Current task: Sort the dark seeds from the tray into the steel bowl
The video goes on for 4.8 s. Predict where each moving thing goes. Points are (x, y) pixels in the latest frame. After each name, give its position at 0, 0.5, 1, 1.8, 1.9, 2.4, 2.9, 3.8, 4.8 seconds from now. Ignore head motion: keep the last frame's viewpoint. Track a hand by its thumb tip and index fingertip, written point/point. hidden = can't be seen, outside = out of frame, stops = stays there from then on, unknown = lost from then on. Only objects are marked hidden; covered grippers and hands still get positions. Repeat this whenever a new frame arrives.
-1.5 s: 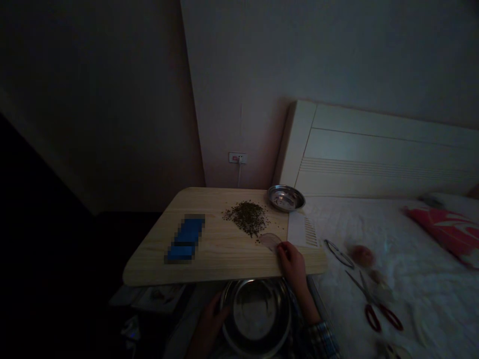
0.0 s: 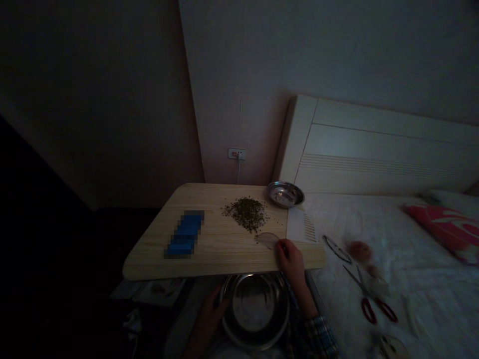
clear plastic protractor: (268, 239) (267, 241) (266, 242) (264, 245) (264, 246) (263, 248) (262, 252) (260, 259) (286, 229)
right hand: (280, 246)/(277, 248) (279, 247)/(277, 249) (278, 248)/(276, 250) (276, 250)/(274, 251) (276, 250)/(274, 251) (276, 252)/(274, 253) (275, 256)/(273, 257) (274, 260)/(273, 263) (292, 237)/(290, 237)

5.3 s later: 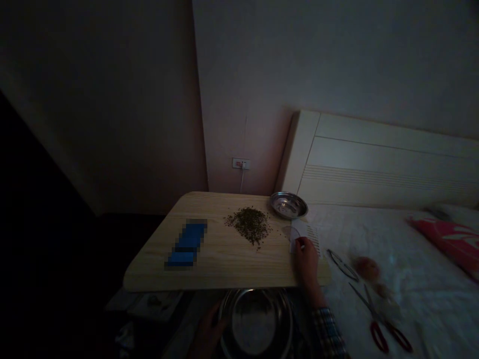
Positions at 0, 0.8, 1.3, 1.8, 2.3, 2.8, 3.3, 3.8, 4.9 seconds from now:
clear plastic protractor: (292, 233) (284, 234) (280, 245) (276, 250) (283, 259) (282, 261) (276, 261) (274, 265) (270, 277)
right hand: (299, 242)/(296, 242) (293, 239)/(291, 240) (291, 251)/(289, 252) (287, 257)/(285, 259) (295, 267)/(293, 270) (295, 270)/(292, 272) (289, 268)/(287, 271) (287, 272)/(285, 274) (285, 282)/(285, 285)

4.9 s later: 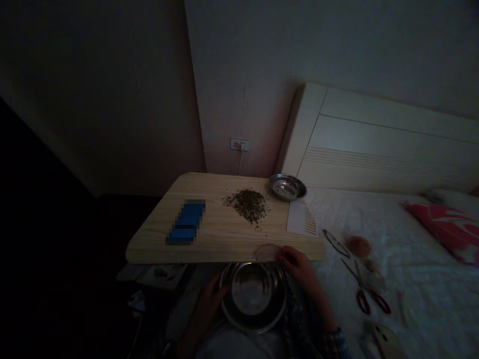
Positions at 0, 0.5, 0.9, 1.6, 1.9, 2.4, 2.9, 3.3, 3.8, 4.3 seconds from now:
clear plastic protractor: (266, 252) (278, 238) (279, 235) (278, 235) (277, 236) (274, 240) (270, 248) (272, 248) (279, 235) (280, 231)
right hand: (281, 256)/(280, 260) (288, 247)/(287, 251) (289, 244)/(287, 246) (288, 244)/(286, 245) (287, 244)/(286, 247) (285, 246)/(284, 249) (283, 254)/(282, 257) (285, 255)/(284, 258) (289, 244)/(287, 246) (290, 240)/(289, 234)

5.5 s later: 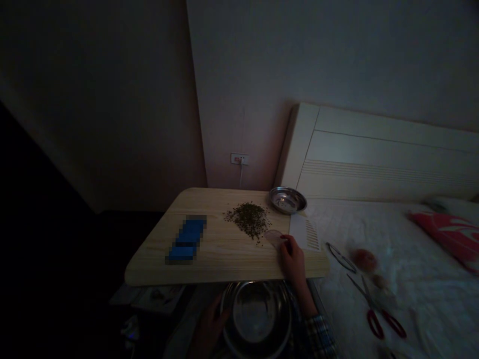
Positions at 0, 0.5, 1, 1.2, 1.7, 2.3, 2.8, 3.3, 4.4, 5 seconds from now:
clear plastic protractor: (275, 238) (273, 240) (273, 240) (273, 240) (272, 240) (273, 240) (273, 243) (271, 246) (268, 249) (264, 256)
left hand: (227, 306)/(228, 293) (228, 308)/(230, 291) (227, 304)/(227, 284) (226, 304)/(228, 285) (224, 303)/(222, 277) (224, 301)/(226, 275) stops
right hand: (285, 245)/(281, 238) (284, 246)/(280, 239) (285, 247)/(281, 239) (285, 247)/(281, 239) (285, 247)/(280, 240) (286, 247)/(282, 240) (286, 248)/(282, 243) (284, 249)/(280, 245) (281, 251)/(277, 247) (277, 255)/(271, 250)

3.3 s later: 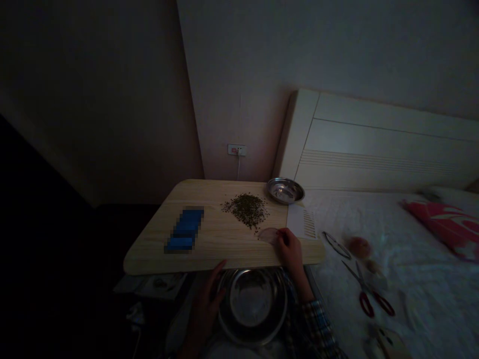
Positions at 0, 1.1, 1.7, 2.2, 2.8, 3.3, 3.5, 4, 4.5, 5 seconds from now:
clear plastic protractor: (269, 235) (265, 238) (261, 245) (260, 252) (265, 240) (271, 233) (270, 232) (268, 234) stops
right hand: (281, 238)/(277, 234) (278, 240)/(274, 236) (274, 243)/(268, 239) (271, 248)/(264, 245) (277, 240)/(272, 237) (282, 236)/(279, 231) (282, 236)/(279, 231) (281, 236)/(277, 232) stops

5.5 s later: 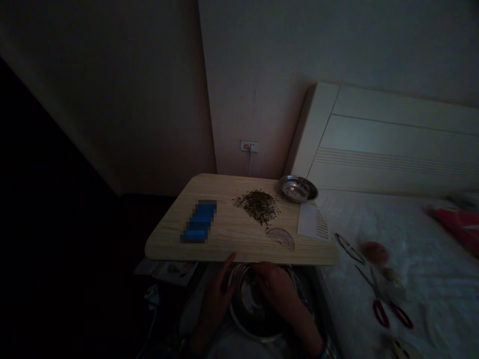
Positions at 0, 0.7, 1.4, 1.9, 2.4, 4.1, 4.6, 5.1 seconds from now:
right hand: (259, 278)/(249, 270) (252, 281)/(248, 277) (250, 276)/(247, 274) (249, 276)/(247, 275) (253, 282)/(249, 284) unknown

